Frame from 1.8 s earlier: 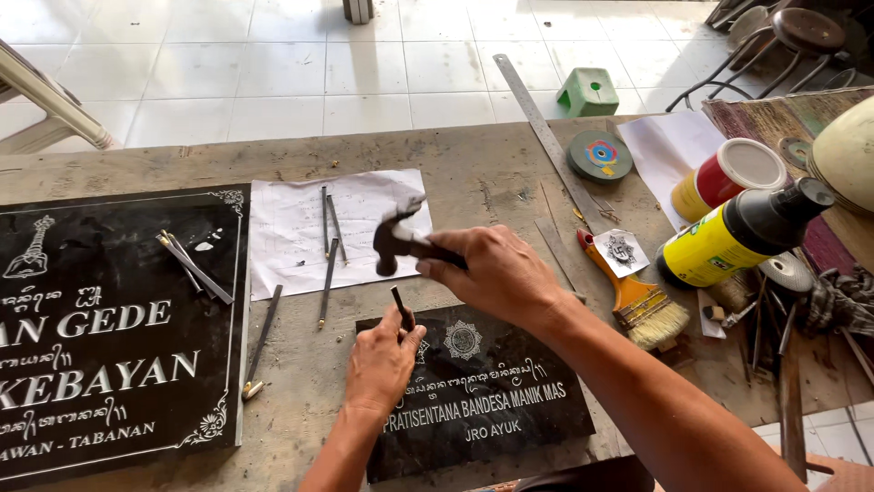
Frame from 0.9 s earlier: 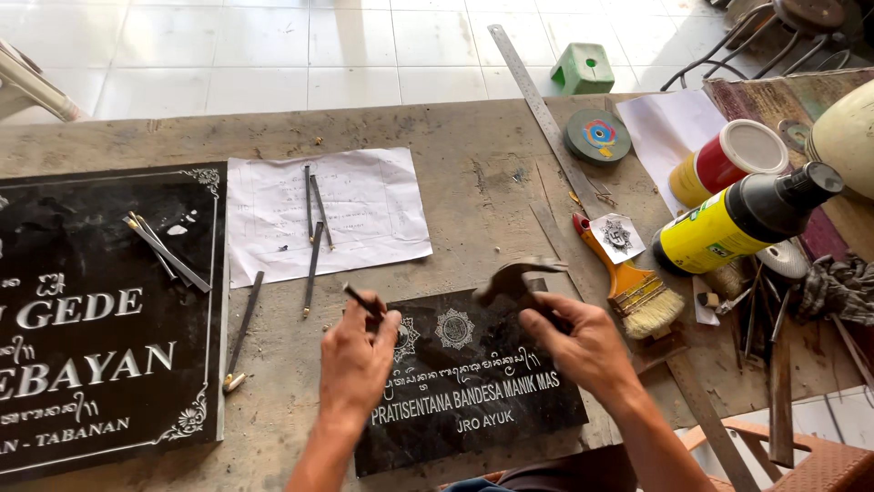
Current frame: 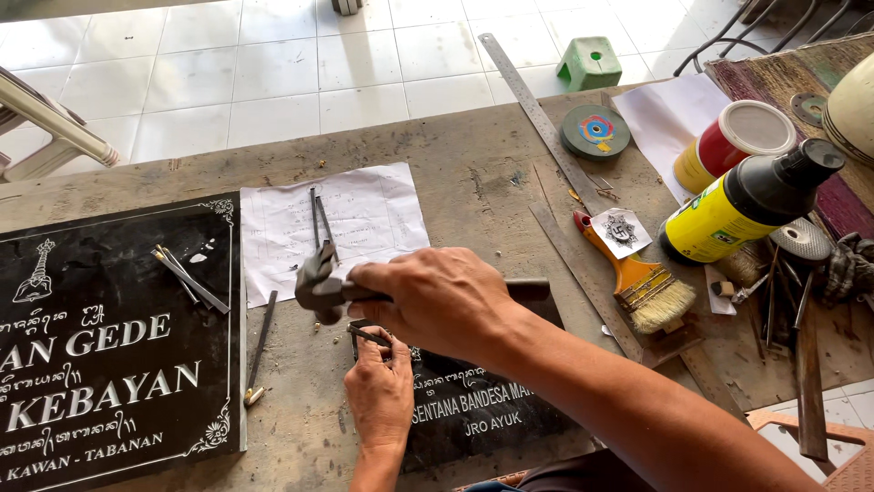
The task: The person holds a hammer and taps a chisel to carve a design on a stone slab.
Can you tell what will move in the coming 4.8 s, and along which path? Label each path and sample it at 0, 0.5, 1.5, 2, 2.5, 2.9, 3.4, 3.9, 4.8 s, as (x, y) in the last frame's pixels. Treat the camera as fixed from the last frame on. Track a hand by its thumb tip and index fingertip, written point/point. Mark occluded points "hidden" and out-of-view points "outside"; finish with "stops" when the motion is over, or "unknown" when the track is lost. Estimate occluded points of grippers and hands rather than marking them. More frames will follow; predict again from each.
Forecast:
claw hammer with dark handle: (358, 291) (379, 274) (520, 277) (487, 307) (411, 285) (371, 283) (336, 327) (353, 369) (482, 344)
thin dark metal chisel: (370, 336) (384, 317) (451, 311) (381, 323) (391, 322) (385, 327) (374, 351) (372, 344) (368, 331)
left hand: (394, 339)/(388, 339) (411, 330)/(399, 326) (441, 342)/(439, 329) (412, 341)/(397, 335) (413, 339)/(401, 338) (412, 337)/(401, 342) (404, 351)/(388, 340) (402, 370)/(409, 384) (395, 350)/(387, 335)
right hand: (352, 308)/(365, 288) (366, 287)/(384, 277) (509, 294)/(511, 279) (476, 331)/(474, 304) (403, 300)/(400, 277) (361, 300)/(363, 269) (333, 343)/(334, 320) (362, 377)/(340, 355) (464, 365)/(458, 338)

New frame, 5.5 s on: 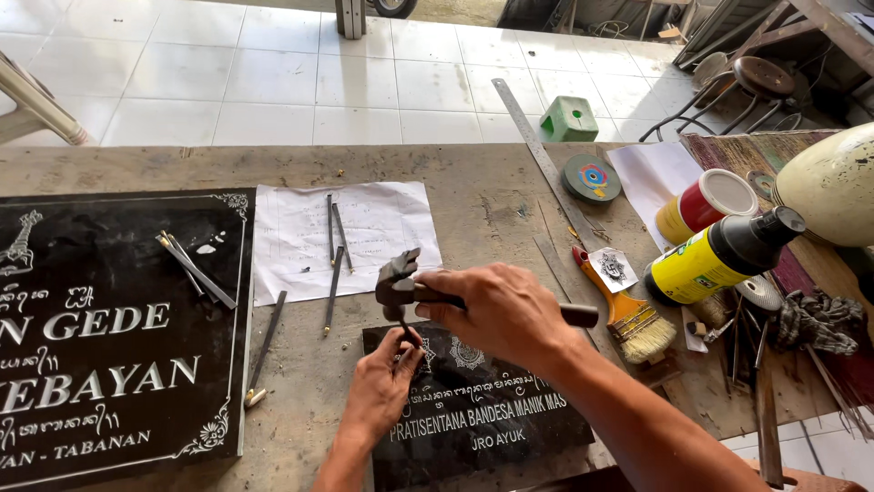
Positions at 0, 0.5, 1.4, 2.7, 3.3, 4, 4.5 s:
claw hammer with dark handle: (430, 294) (479, 262) (463, 305) (375, 331) (375, 352) (510, 327) (490, 316)
thin dark metal chisel: (410, 336) (437, 313) (386, 353) hidden hidden (347, 337) (388, 345)
left hand: (419, 354)/(421, 346) (433, 348)/(444, 341) (422, 364)/(414, 369) (400, 382)/(390, 388) (408, 385)/(399, 397) (372, 355)/(389, 350) (417, 350)/(407, 357)
right hand: (419, 306)/(417, 274) (471, 273)/(472, 257) (453, 321)/(445, 291) (382, 322)/(396, 323) (392, 335)/(399, 348) (498, 337)/(497, 338) (486, 335)/(487, 331)

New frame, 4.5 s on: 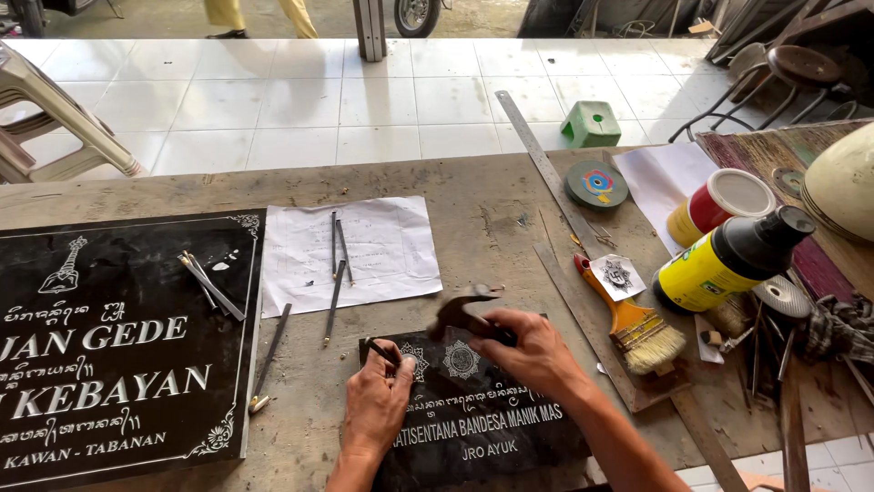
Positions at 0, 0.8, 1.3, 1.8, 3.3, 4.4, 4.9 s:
claw hammer with dark handle: (478, 325) (387, 302) (362, 311) (368, 309) (367, 310) (481, 299) (474, 289)
thin dark metal chisel: (384, 354) (386, 346) (374, 355) (342, 351) (380, 352) (415, 329) (430, 330)
left hand: (411, 358)/(402, 366) (412, 355)/(404, 361) (404, 357)/(389, 353) (381, 345)/(372, 349) (403, 357)/(395, 364) (425, 354)/(417, 352) (431, 356)/(427, 351)
right hand: (473, 344)/(475, 340) (376, 313)/(404, 311) (358, 326)/(389, 318) (364, 318)/(386, 312) (357, 320)/(379, 315) (470, 315)/(473, 296) (463, 299)/(463, 285)

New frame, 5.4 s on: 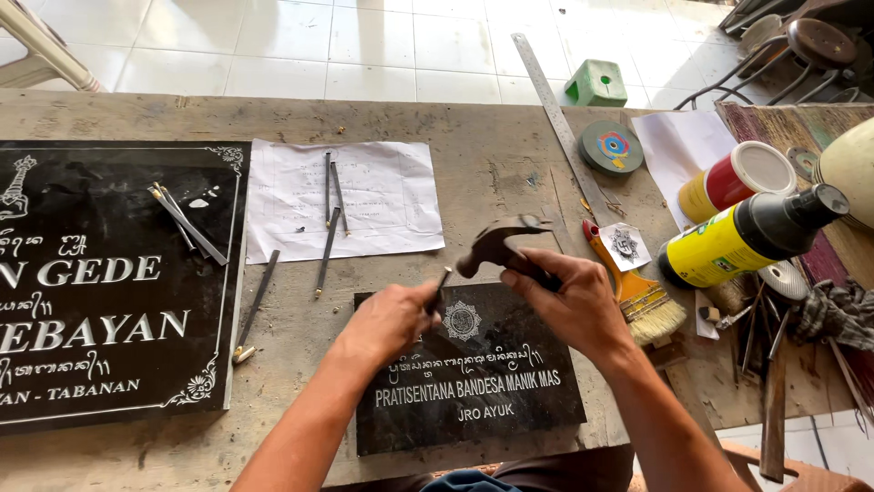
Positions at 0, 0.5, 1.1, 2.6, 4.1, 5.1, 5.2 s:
claw hammer with dark handle: (516, 261) (507, 298) (498, 296) (493, 295) (402, 243) (556, 281) (559, 295)
thin dark metal chisel: (438, 290) (314, 279) (380, 296) (322, 288) (387, 286) (472, 293) (479, 298)
left hand: (432, 320)/(435, 315) (317, 278)/(313, 252) (412, 311)/(401, 308) (323, 286)/(326, 279) (415, 300)/(406, 298) (438, 306)/(449, 310) (439, 312)/(446, 313)
right hand: (507, 275)/(509, 258) (495, 307)/(507, 322) (489, 305)/(487, 310) (484, 305)/(479, 308) (390, 253)/(413, 253) (544, 303)/(549, 276) (545, 314)/(560, 286)

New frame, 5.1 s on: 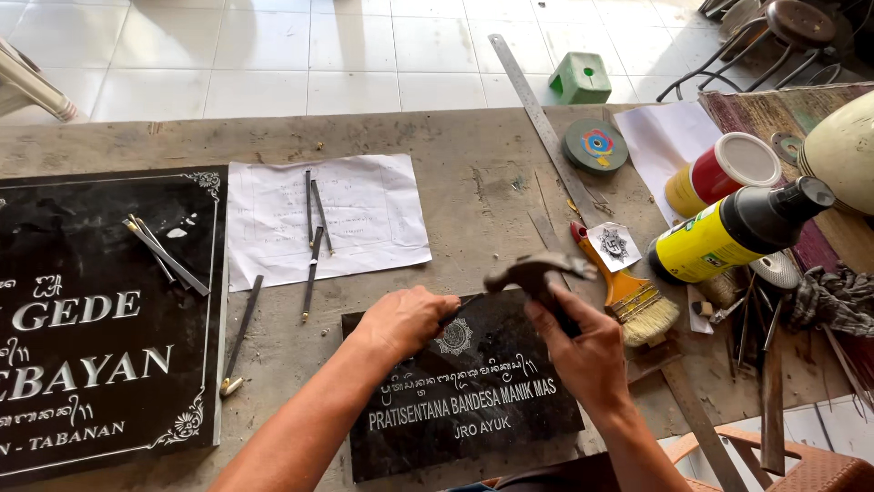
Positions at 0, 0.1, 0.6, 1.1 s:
claw hammer with dark handle: (544, 291) (548, 305) (500, 318) (374, 293)
thin dark metal chisel: (462, 306) (469, 311) (376, 313) (373, 327)
left hand: (428, 323)/(440, 326) (430, 329)/(437, 329) (400, 326)/(382, 303) (397, 337)/(391, 330)
right hand: (534, 315)/(537, 286) (535, 326)/(549, 295) (491, 342)/(493, 311) (362, 312)/(364, 274)

